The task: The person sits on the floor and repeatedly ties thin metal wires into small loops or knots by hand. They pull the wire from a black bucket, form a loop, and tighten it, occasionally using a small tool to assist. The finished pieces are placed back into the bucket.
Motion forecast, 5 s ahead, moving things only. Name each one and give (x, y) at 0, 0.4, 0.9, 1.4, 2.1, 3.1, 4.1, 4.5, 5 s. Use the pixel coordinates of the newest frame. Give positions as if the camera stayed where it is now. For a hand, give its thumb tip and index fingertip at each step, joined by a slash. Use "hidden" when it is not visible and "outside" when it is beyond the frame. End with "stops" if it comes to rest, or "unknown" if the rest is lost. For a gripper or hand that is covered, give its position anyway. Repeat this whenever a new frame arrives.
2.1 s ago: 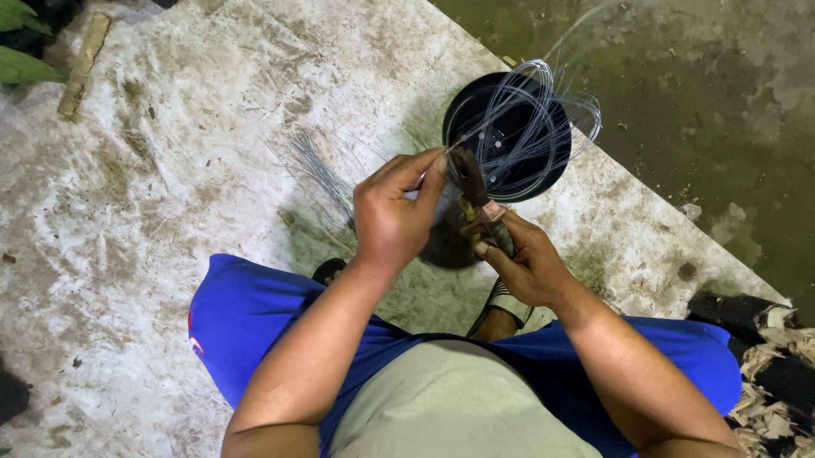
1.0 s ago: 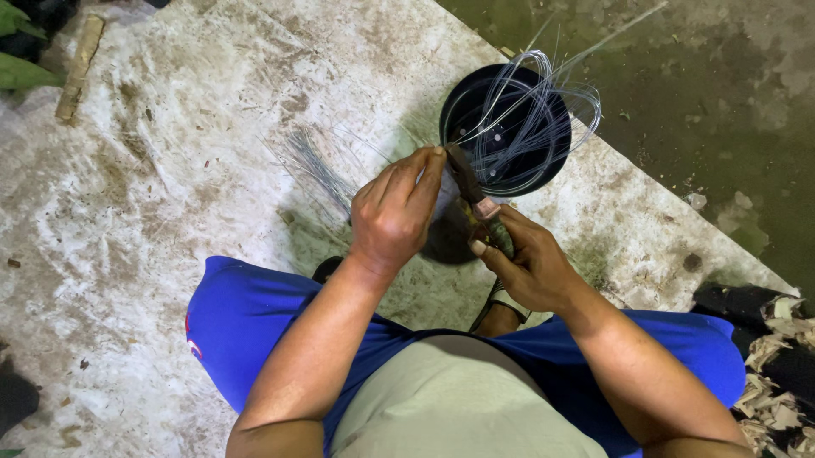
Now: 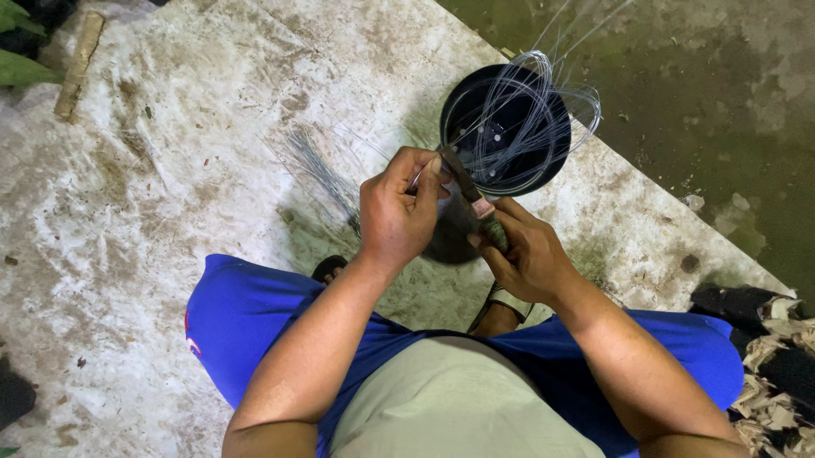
pliers with yellow-green handles: (479, 206) (480, 207) (473, 213) (487, 264) (494, 272) stops
twisted wire hanger with long strands: (475, 125) (475, 125) (442, 108) (466, 92) (522, 148) (508, 154) (522, 131) (527, 123) hidden
left hand: (438, 162)/(440, 160) (437, 163)/(441, 165) (418, 150)/(429, 152) (424, 151)/(437, 145) (463, 187)/(471, 183) (472, 207)/(469, 206) (412, 145)/(403, 140) (418, 160)/(410, 156) (429, 171)/(422, 163)
right hand: (473, 243)/(474, 223) (476, 245)/(472, 219) (471, 247)/(475, 228) (481, 282)/(486, 269) (482, 176)/(480, 177) (483, 185)/(475, 184) (387, 204)/(387, 200) (517, 115)/(515, 113) (533, 78)/(535, 60)

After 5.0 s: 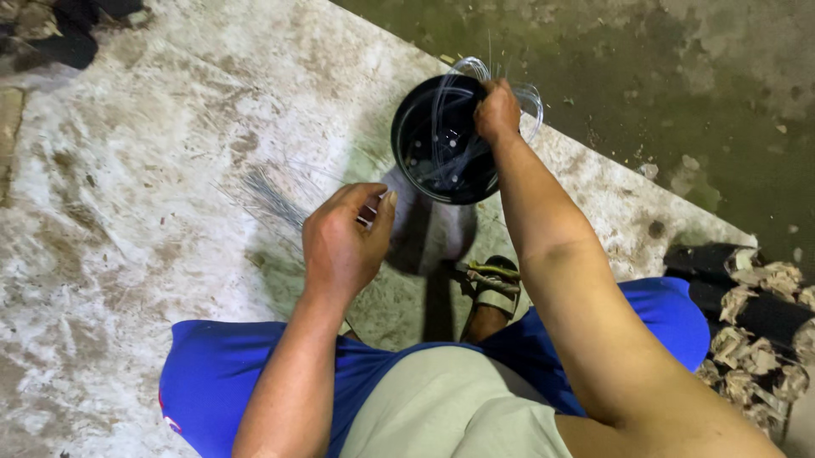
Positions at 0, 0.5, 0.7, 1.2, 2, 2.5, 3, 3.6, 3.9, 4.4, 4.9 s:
thin silver wire, folded double: hidden (503, 35) (487, 80) (432, 254) (384, 218) (379, 230) (436, 186) (455, 198) (416, 245) (403, 239) (378, 217)
left hand: (392, 197)/(384, 189) (412, 199)/(408, 200) (405, 185)/(424, 193) (376, 175)/(382, 161) (326, 151)/(347, 147) (318, 151)/(326, 134) (424, 190)/(427, 176) (448, 211)/(452, 201) (405, 184)/(418, 176) (371, 173)/(386, 164) (244, 176)/(257, 173)
right hand: (478, 82)/(476, 65) (498, 38)/(489, 37) (499, 80)/(495, 82) (471, 211)/(465, 200) (470, 226)/(462, 206) (444, 249)/(433, 238) (456, 207)/(460, 179) (470, 195)/(470, 178) (430, 240)/(424, 218) (416, 248)/(411, 241) (455, 237)/(462, 233)

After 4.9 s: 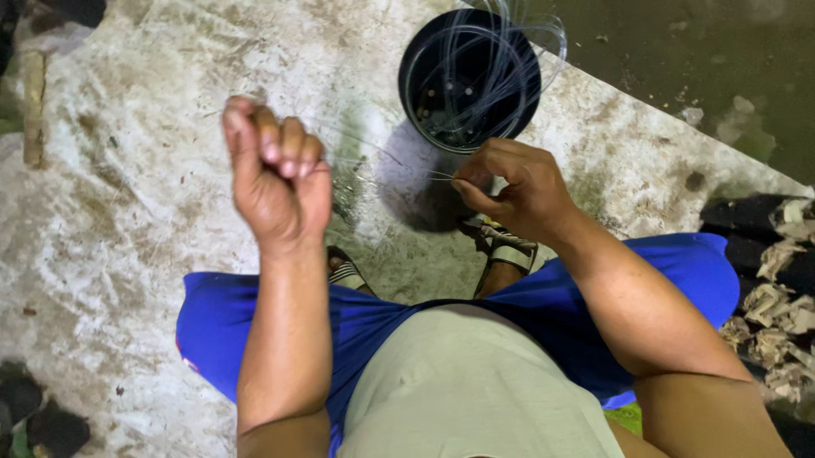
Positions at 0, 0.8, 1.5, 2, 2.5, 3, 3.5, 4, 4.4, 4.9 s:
thin silver wire, folded double: (376, 163) (386, 164) (457, 172) (460, 171) (463, 171) (456, 168) (463, 183) (456, 172) (463, 185) (467, 184)
left hand: (237, 120)/(250, 118) (188, 136)/(211, 136) (456, 178)/(446, 160) (454, 176)/(454, 169) (455, 175)/(455, 170) (459, 180)/(451, 193) (466, 191)/(455, 194) (461, 191)/(460, 207) (461, 192)/(453, 194) (467, 191)/(462, 194)
right hand: (458, 184)/(465, 180) (497, 181)/(502, 176) (466, 177)/(468, 179) (474, 179)/(467, 179) (473, 176)/(471, 178) (471, 191)/(481, 188) (481, 191)/(474, 195) (474, 205)/(476, 198) (482, 197)/(480, 193) (475, 194)/(473, 195)

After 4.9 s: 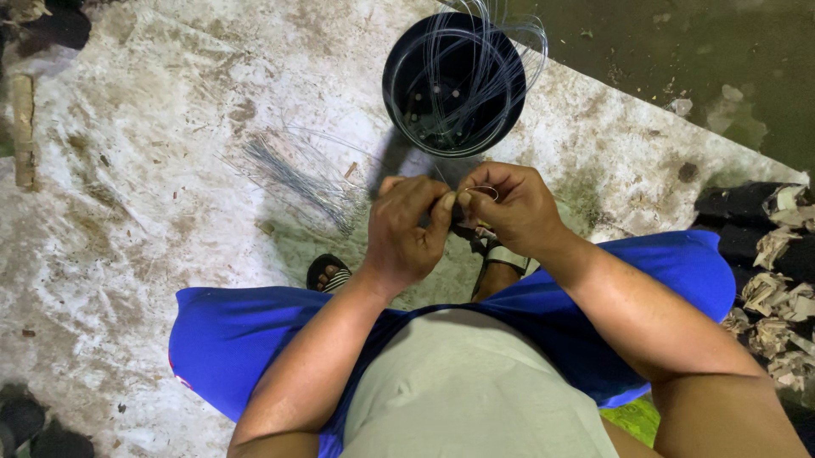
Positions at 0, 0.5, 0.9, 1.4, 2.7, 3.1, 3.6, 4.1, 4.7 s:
thin silver wire, folded double: (453, 188) (444, 186) (453, 191) (458, 197) (429, 139) (418, 126) (431, 143) (444, 154) (446, 144)
thin silver wire strand: hidden hidden hidden hidden (599, 8) (467, 140) (446, 150) (448, 153) (451, 143)
left hand: (453, 196)/(448, 199) (450, 203)/(451, 213) (452, 208)/(454, 183) (452, 201)/(453, 197) (421, 158)/(423, 149) (412, 145)/(414, 135) (422, 157)/(425, 145) (434, 162)/(438, 153) (439, 158)/(434, 145)
right hand: (463, 197)/(461, 198) (460, 217)/(468, 211) (467, 206)/(475, 198) (480, 188)/(480, 183) outside (481, 125)/(477, 125) (454, 143)/(449, 120) (460, 146)/(453, 141) (470, 138)/(465, 135)

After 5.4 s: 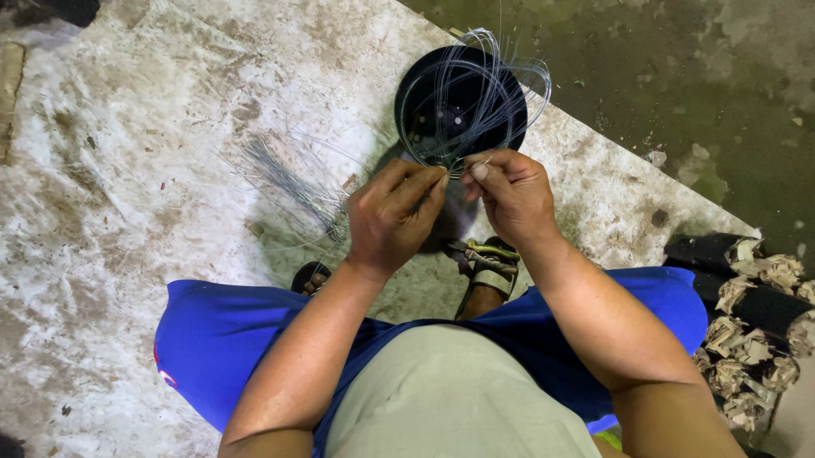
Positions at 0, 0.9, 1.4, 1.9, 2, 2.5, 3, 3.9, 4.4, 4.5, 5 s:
thin silver wire, folded double: (453, 172) (456, 176) (454, 176) (454, 175) (454, 175) (453, 177) (440, 176) (456, 199) (443, 179) (445, 183) (464, 219)
thin silver wire strand: (458, 172) (460, 174) (458, 174) (458, 174) (458, 174) (457, 174) (443, 176) (457, 199) (445, 179) (447, 184) (467, 219)
left hand: (444, 180)/(442, 170) (449, 185)/(449, 179) (449, 187)/(450, 182) (450, 187)/(453, 183) (451, 187)/(453, 183) (446, 188)/(448, 183) (437, 181)/(438, 181) (451, 208)/(451, 205) (438, 185)/(437, 179) (440, 190)/(439, 183) (457, 227)/(459, 221)
right hand: (481, 168)/(473, 162) (474, 174)/(471, 170) (472, 173)/(470, 171) (475, 171)/(471, 172) (476, 171)/(472, 172) (477, 173)/(473, 173) (452, 194)/(451, 185) (465, 199)/(461, 201) (455, 201)/(455, 189) (453, 201)/(457, 189) (475, 207)/(470, 207)

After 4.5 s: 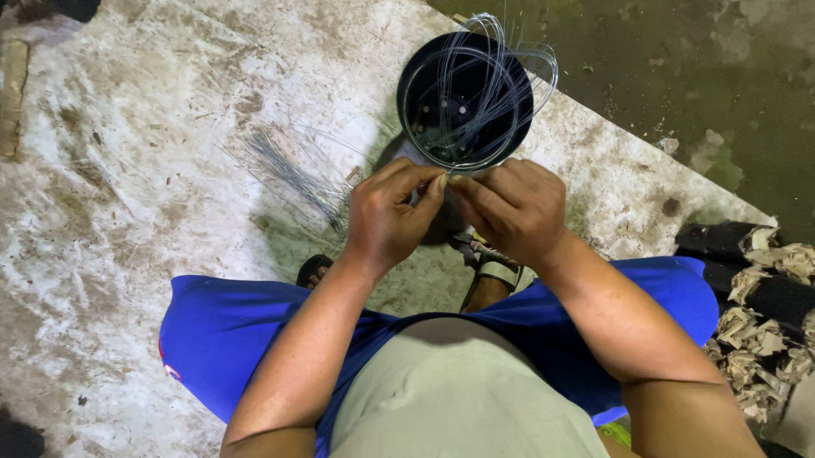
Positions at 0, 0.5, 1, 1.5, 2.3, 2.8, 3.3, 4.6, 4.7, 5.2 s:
thin silver wire, folded double: (447, 174) (467, 210) (448, 177) (452, 188) (447, 183) (448, 178) (454, 192) (455, 194) (455, 194) (459, 189)
thin silver wire strand: (448, 174) (470, 210) (450, 174) (453, 188) (450, 183) (450, 177) (455, 192) (456, 194) (456, 194) (462, 189)
left hand: (441, 181)/(441, 174) (459, 219)/(461, 212) (442, 182)/(440, 172) (447, 200)/(445, 193) (442, 191)/(441, 183) (436, 186)/(439, 175) (448, 198)/(445, 192) (447, 202)/(445, 196) (447, 201)/(446, 196) (448, 190)/(442, 179)
right hand: (455, 193)/(458, 180) (478, 198)/(473, 198) (458, 190)/(453, 188) (468, 196)/(466, 189) (458, 189)/(455, 195) (456, 193)/(453, 198) (458, 204)/(460, 183) (461, 205)/(464, 189) (459, 204)/(463, 187) (489, 205)/(495, 203)

